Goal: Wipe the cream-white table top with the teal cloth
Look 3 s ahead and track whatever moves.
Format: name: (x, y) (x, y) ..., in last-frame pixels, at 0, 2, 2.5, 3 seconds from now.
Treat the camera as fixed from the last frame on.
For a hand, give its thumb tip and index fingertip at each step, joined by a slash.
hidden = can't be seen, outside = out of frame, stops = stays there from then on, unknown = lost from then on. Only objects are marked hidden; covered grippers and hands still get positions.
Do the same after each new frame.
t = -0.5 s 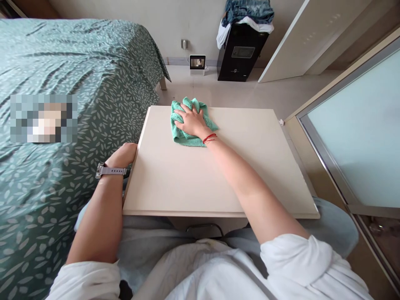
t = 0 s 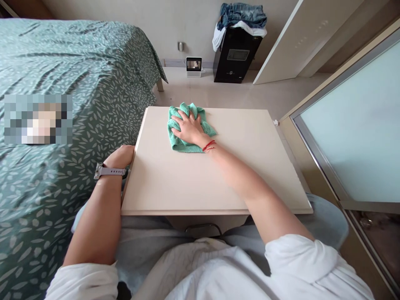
teal cleaning cloth: (188, 128) (172, 131) (162, 189) (162, 147)
right hand: (173, 130)/(171, 118) (158, 132)/(156, 121) (140, 212)/(132, 188) (144, 148)/(142, 135)

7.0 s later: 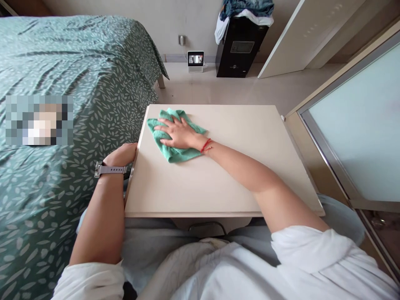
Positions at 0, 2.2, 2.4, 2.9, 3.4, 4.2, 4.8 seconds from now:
teal cleaning cloth: (176, 134) (198, 114) (197, 119) (194, 187) (202, 152) (207, 122) (216, 197)
right hand: (163, 142)/(153, 130) (182, 116)/(179, 105) (183, 124)/(178, 112) (188, 206)/(168, 195) (192, 161)/(177, 151) (192, 127)/(186, 114) (214, 218)/(190, 212)

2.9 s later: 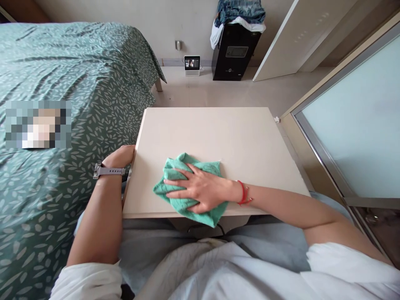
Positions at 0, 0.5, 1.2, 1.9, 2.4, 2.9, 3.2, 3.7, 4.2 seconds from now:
teal cleaning cloth: (191, 187) (199, 154) (203, 124) (213, 197) (209, 132) (209, 117) (208, 135) (219, 198) (220, 147)
right hand: (186, 206)/(166, 197) (190, 162)/(174, 153) (189, 129)/(183, 117) (212, 218)/(188, 213) (196, 139)/(186, 127) (194, 119)/(190, 107) (194, 139)/(187, 124) (217, 223)/(192, 208) (208, 153)/(195, 141)

